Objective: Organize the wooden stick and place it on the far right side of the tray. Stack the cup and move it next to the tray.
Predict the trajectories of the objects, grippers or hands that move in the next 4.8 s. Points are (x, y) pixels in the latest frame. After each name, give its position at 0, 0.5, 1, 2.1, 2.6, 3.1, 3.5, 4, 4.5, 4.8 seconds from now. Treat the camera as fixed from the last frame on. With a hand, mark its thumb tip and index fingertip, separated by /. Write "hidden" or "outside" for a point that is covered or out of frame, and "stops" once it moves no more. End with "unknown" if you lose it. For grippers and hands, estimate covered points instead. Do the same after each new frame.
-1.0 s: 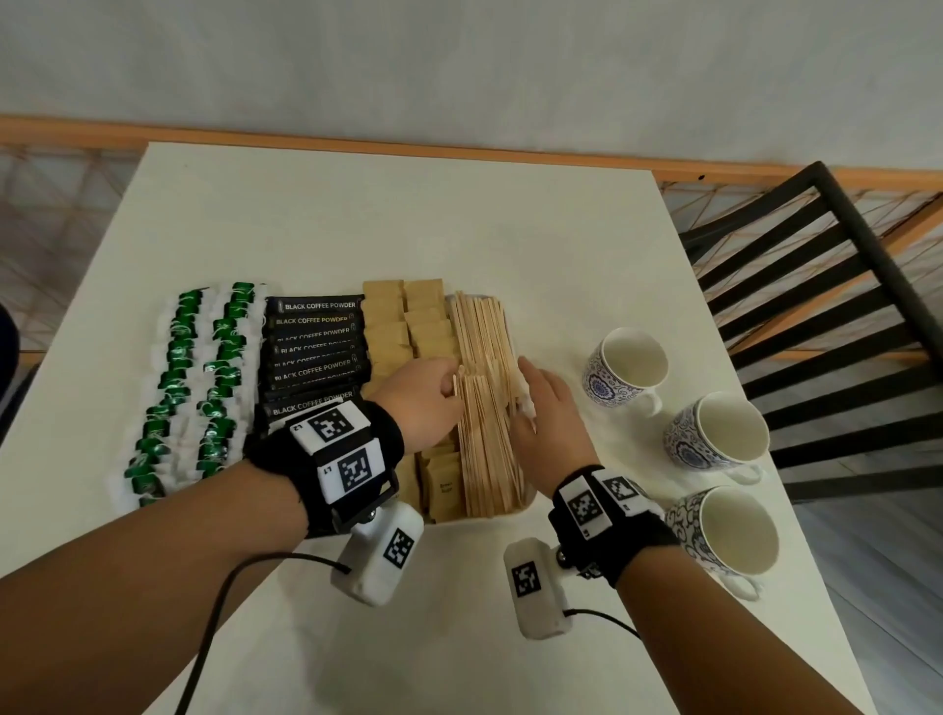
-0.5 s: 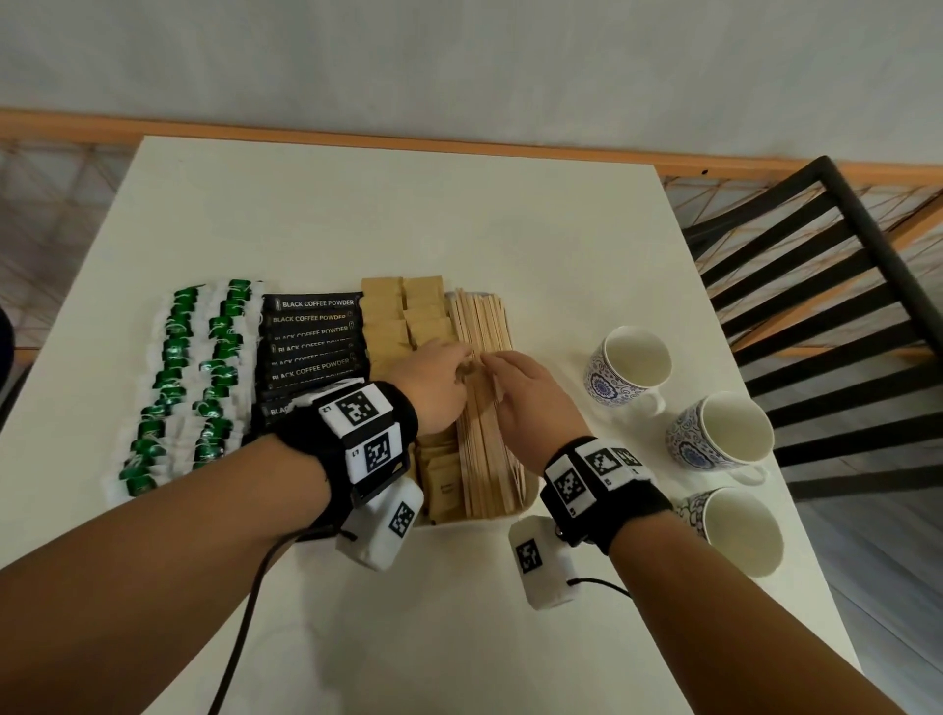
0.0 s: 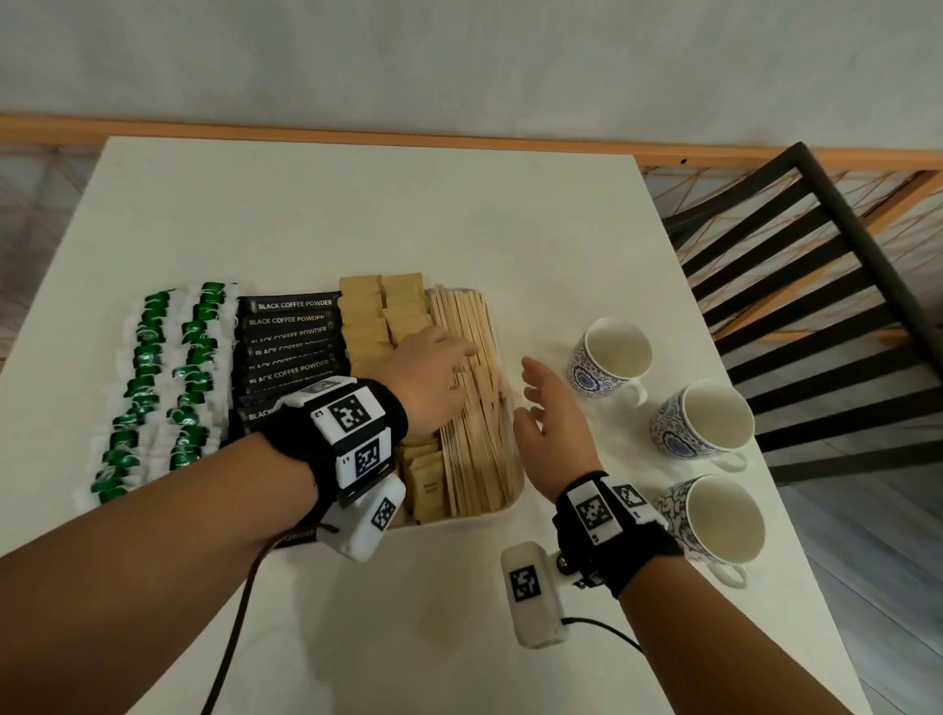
bundle of wooden stir sticks: (477, 427) (474, 425) (478, 426) (467, 424) (466, 398) (477, 422) (477, 422) (475, 419) (431, 317) (404, 259)
white tray of sachets and stirrers: (306, 404) (306, 404) (306, 404) (306, 404) (306, 404) (306, 404) (310, 419) (313, 416) (282, 312) (263, 250)
left hand: (462, 381)/(478, 339) (452, 456)/(469, 340) (470, 461)/(480, 339) (142, 477)/(144, 433) (106, 521)/(113, 475) (103, 486)/(99, 438) (83, 518)/(91, 502) (98, 532)/(115, 508) (92, 409)/(112, 392) (89, 325)/(102, 305)
right hand: (522, 406)/(524, 356) (463, 480)/(505, 389) (472, 492)/(507, 396) (461, 432)/(513, 372) (440, 406)/(496, 357) (502, 398)/(531, 367) (529, 479)/(515, 468) (526, 480)/(513, 465) (479, 367)/(468, 356) (448, 304)/(440, 296)

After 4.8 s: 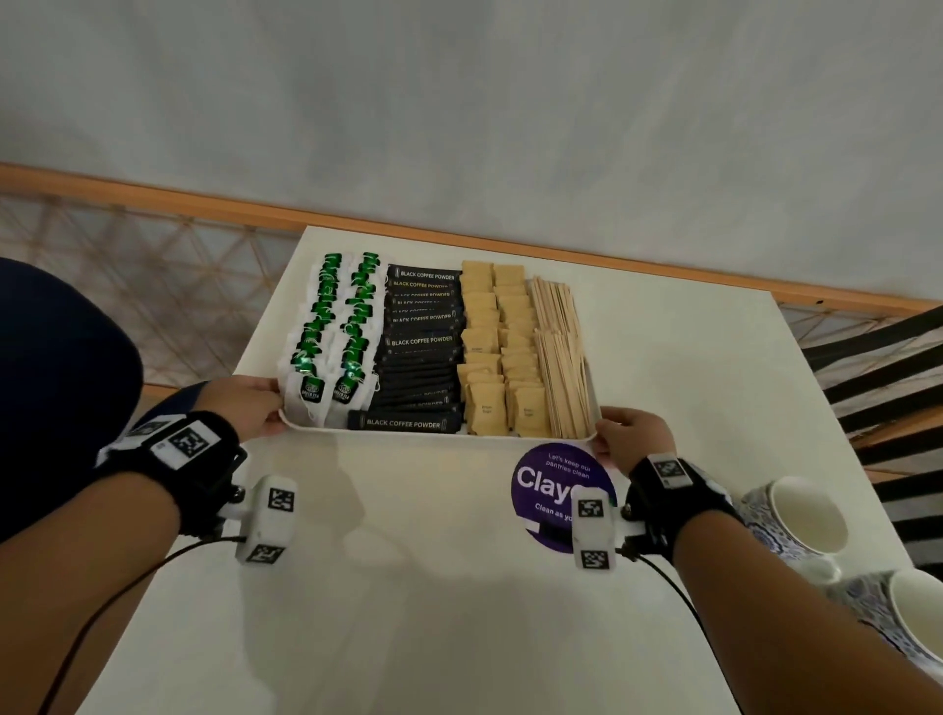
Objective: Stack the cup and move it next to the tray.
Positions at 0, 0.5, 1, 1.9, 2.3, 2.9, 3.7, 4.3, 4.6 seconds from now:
bundle of wooden stir sticks: (563, 373) (553, 345) stops
white tray of sachets and stirrers: (439, 349) (437, 318) stops
blue patterned white cup: (796, 522) (796, 522) (796, 522) (796, 522) (796, 522) (798, 516) (600, 424) (542, 368) (564, 351)
blue patterned white cup: (899, 613) (899, 613) (899, 613) (899, 613) (899, 613) (882, 603) (703, 372) (635, 348) (636, 350)
left hand: (283, 399)/(293, 380) (290, 355)/(292, 342) (287, 352)/(288, 343) (460, 390)/(468, 366) (755, 501)/(735, 448) (813, 560)/(771, 462) (629, 471)/(592, 384) (565, 409)/(542, 339) (588, 390)/(562, 322)
right hand: (603, 424)/(590, 412) (588, 392)/(582, 384) (586, 389)/(580, 383) (785, 388)/(765, 374) (935, 556)/(913, 508) (938, 681)/(896, 553) (712, 402)/(719, 341) (634, 370)/(647, 311) (657, 364)/(682, 381)

